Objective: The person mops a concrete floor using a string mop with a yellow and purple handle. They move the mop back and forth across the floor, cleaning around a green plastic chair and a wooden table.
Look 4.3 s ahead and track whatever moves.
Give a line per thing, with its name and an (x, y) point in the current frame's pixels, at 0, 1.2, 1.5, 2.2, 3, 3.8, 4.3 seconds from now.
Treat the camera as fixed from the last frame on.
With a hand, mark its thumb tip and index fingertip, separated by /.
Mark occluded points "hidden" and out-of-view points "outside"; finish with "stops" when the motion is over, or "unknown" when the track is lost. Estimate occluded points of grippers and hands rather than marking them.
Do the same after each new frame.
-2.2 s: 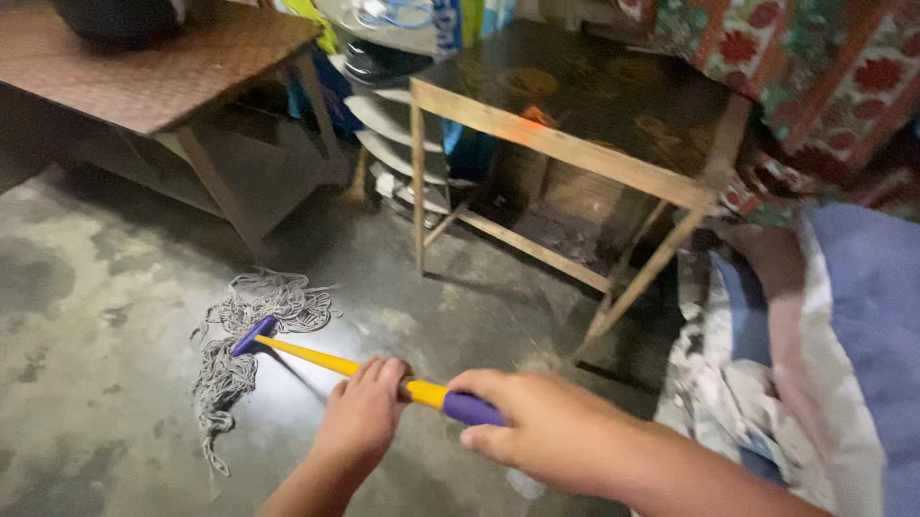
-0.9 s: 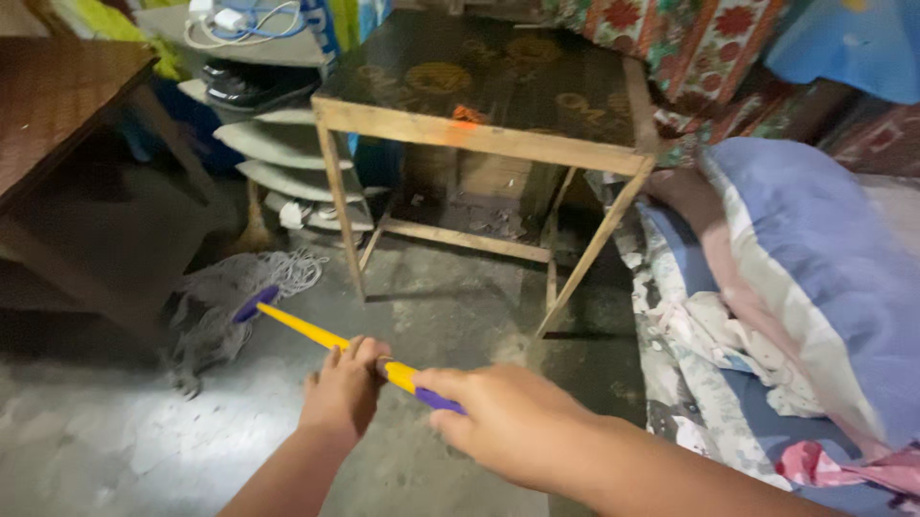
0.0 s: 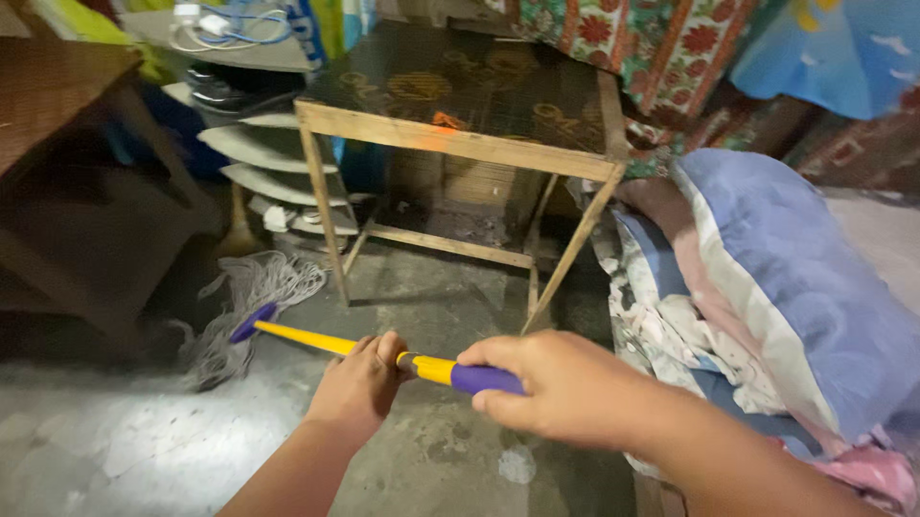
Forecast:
string mop with yellow and purple handle: (316, 340) (778, 403) (675, 383) (560, 403) outside outside (468, 458)
left hand: (409, 368)/(395, 356) (793, 447)/(790, 426) (662, 414)/(661, 396) (572, 420)/(568, 405) (424, 515)/(397, 498) outside (489, 444)/(483, 434)
right hand: (483, 409)/(467, 370) outside outside outside (764, 442)/(718, 412) outside outside

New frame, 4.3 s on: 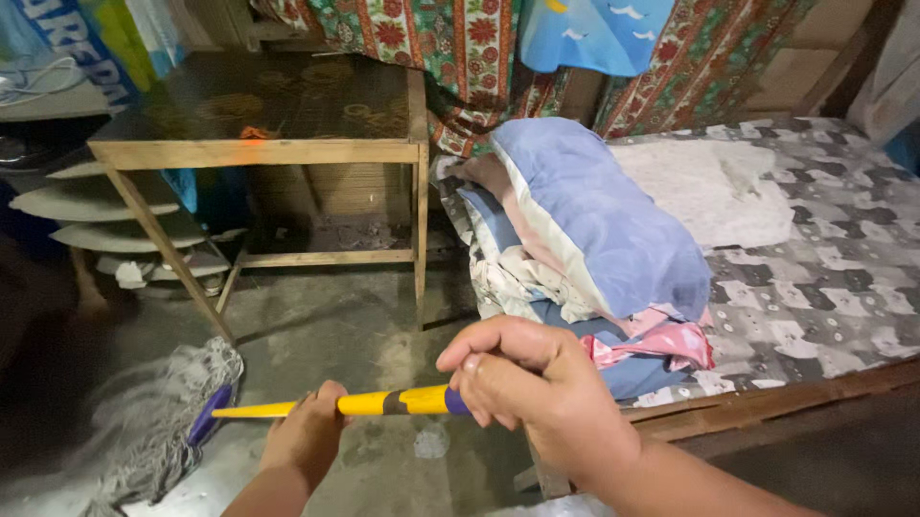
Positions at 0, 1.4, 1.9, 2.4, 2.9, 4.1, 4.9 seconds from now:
string mop with yellow and purple handle: (270, 411) outside (232, 333) (146, 447) outside outside (105, 333)
left hand: (344, 412)/(338, 406) outside (309, 341)/(301, 334) (263, 388)/(243, 387) outside (128, 481)/(110, 481) (217, 336)/(199, 340)
right hand: (476, 365)/(452, 367) (241, 415)/(217, 430) (397, 208)/(375, 216) (280, 150)/(258, 173) (16, 469)/(4, 510) (15, 226)/outside (221, 136)/(209, 160)

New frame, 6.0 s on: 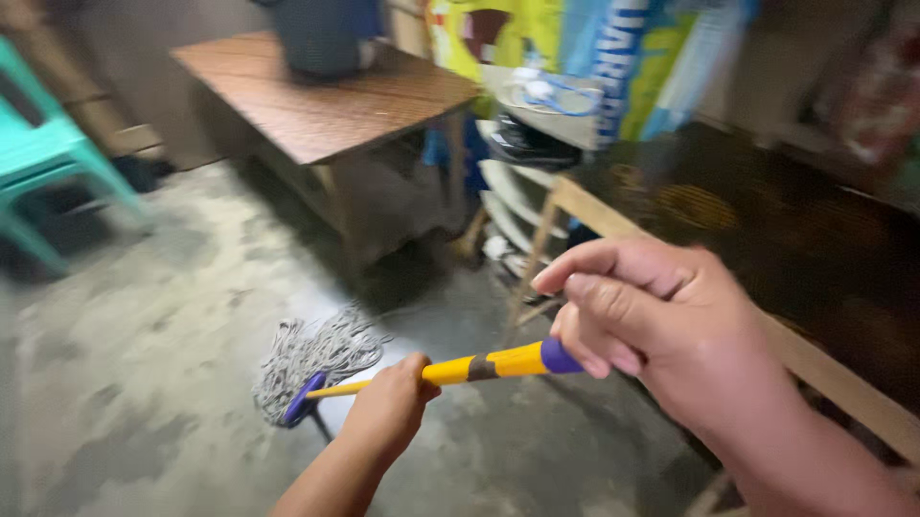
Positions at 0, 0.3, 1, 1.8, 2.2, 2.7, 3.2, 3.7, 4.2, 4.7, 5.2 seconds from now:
string mop with yellow and purple handle: (352, 388) (158, 514) outside outside (447, 398) (336, 375) (138, 412) (89, 516) (12, 439) (55, 391) (60, 371)
left hand: (438, 389)/(423, 380) (283, 478)/(274, 476) (349, 462)/(333, 455) outside (519, 389)/(505, 384) (273, 415)/(240, 378) unknown
right hand: (580, 286)/(546, 294) (346, 397)/(326, 408) (525, 279)/(461, 296) (419, 391)/(395, 409) (718, 190)/(677, 186) (506, 275)/(498, 276) (279, 390)/(288, 374) (235, 381)/(260, 357) (139, 388)/(148, 374) (207, 362)/(191, 360) (175, 336)/(174, 337)

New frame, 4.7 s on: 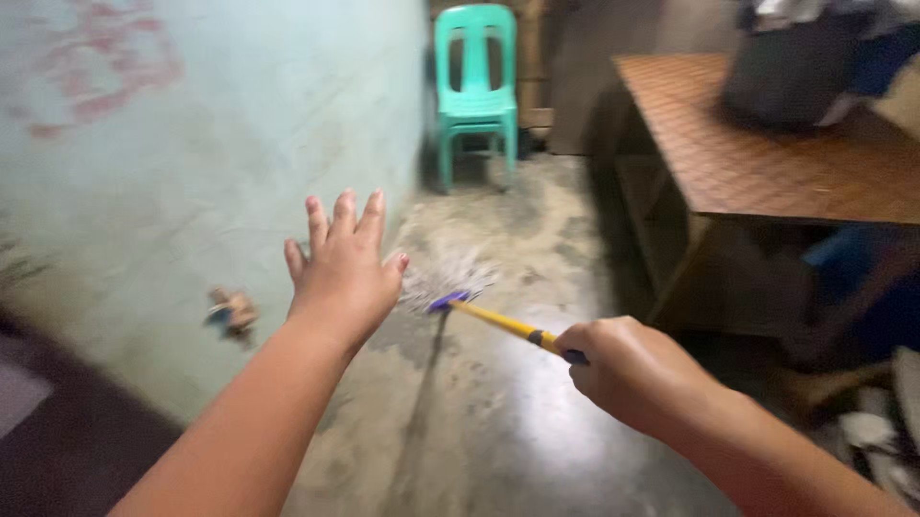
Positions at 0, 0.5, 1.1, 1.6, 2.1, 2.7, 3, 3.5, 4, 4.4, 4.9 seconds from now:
string mop with yellow and purple handle: (486, 316) (504, 309) (485, 303) (435, 287) (429, 238) (414, 220) (424, 208) (457, 197) (424, 164) (421, 173) (404, 168)
left hand: (406, 263)/(376, 194) (462, 298)/(431, 237) (467, 334)/(441, 271) (445, 305)/(424, 249) (393, 268)/(385, 216) (427, 240)/(426, 193) (400, 229)/(388, 185) (459, 229)/(451, 188) (441, 200)/(438, 164) (387, 198)/(382, 160) (424, 189)/(422, 149)
right hand: (582, 372)/(564, 356) (584, 340)/(573, 335) (566, 355)/(551, 345) (488, 344)/(479, 329) (491, 313)/(484, 302) (461, 251)/(464, 238) (478, 247)/(467, 242) (534, 246)/(515, 242) (453, 195)/(450, 186) (458, 228)/(451, 217) (435, 212)/(428, 202)

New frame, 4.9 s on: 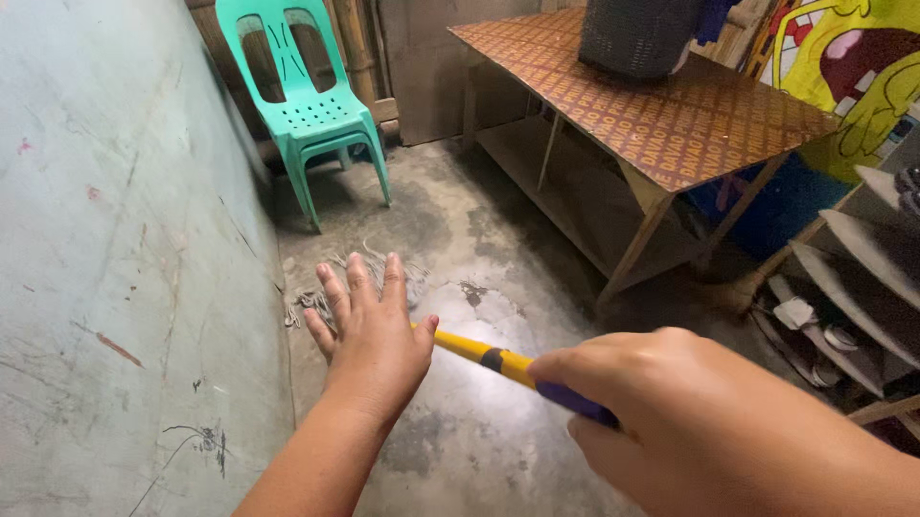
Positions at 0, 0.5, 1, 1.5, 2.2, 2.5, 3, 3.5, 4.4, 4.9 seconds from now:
string mop with yellow and purple handle: (453, 343) (422, 272) (436, 295) (474, 309) (464, 243) (549, 243) (463, 239) (503, 249) (405, 268) (398, 302)
left hand: (435, 322)/(393, 255) (413, 335)/(368, 267) (444, 340)/(401, 272) (474, 324)/(428, 256) (527, 305)/(498, 228) (613, 286)/(615, 279) (534, 332)/(490, 272) (585, 258)/(591, 230) (470, 370)/(447, 295) (523, 327)/(512, 303)
right hand: (597, 431)/(538, 394) (512, 323)/(488, 300) (553, 366)/(516, 331) (569, 330)/(556, 306) (550, 310)/(530, 295) (635, 249)/(646, 248) (527, 288)/(522, 273) (607, 245)/(622, 240) (473, 356)/(464, 339) (480, 315)/(499, 308)

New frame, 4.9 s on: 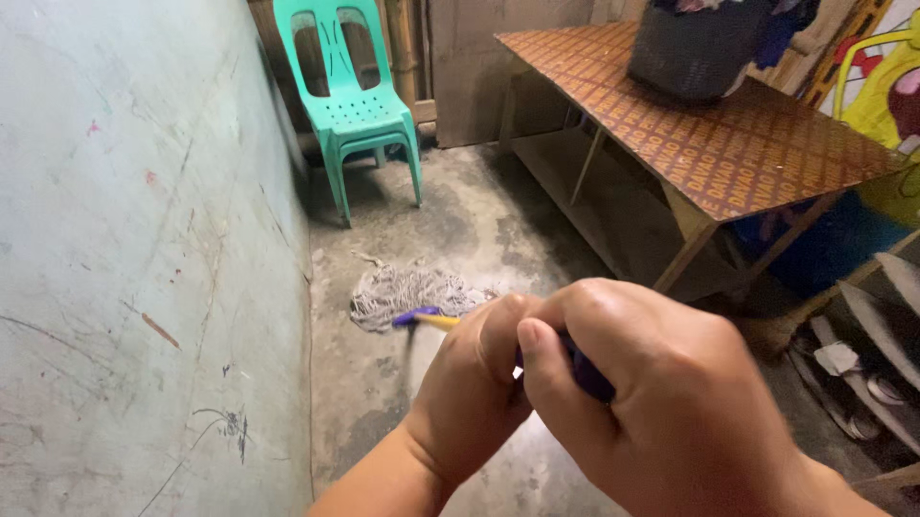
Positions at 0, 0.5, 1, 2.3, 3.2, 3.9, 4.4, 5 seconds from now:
string mop with yellow and purple handle: (434, 319) (456, 217) (489, 184) (378, 115) (502, 138) (581, 142) (625, 101) (602, 140)
left hand: (558, 351)/(548, 325) (499, 308)/(485, 252) (553, 207)/(547, 177) (464, 168)/(444, 117) (559, 185)/(558, 155) (595, 207)/(595, 180) (665, 163)/(663, 139) (613, 187)/(609, 153)
right hand: (522, 341)/(541, 334) (517, 282)/(518, 268) (544, 189)/(550, 182) (452, 85)/(465, 90) (553, 157)/(548, 152) (599, 188)/(593, 177) (674, 106)/(663, 91) (649, 143)/(650, 131)

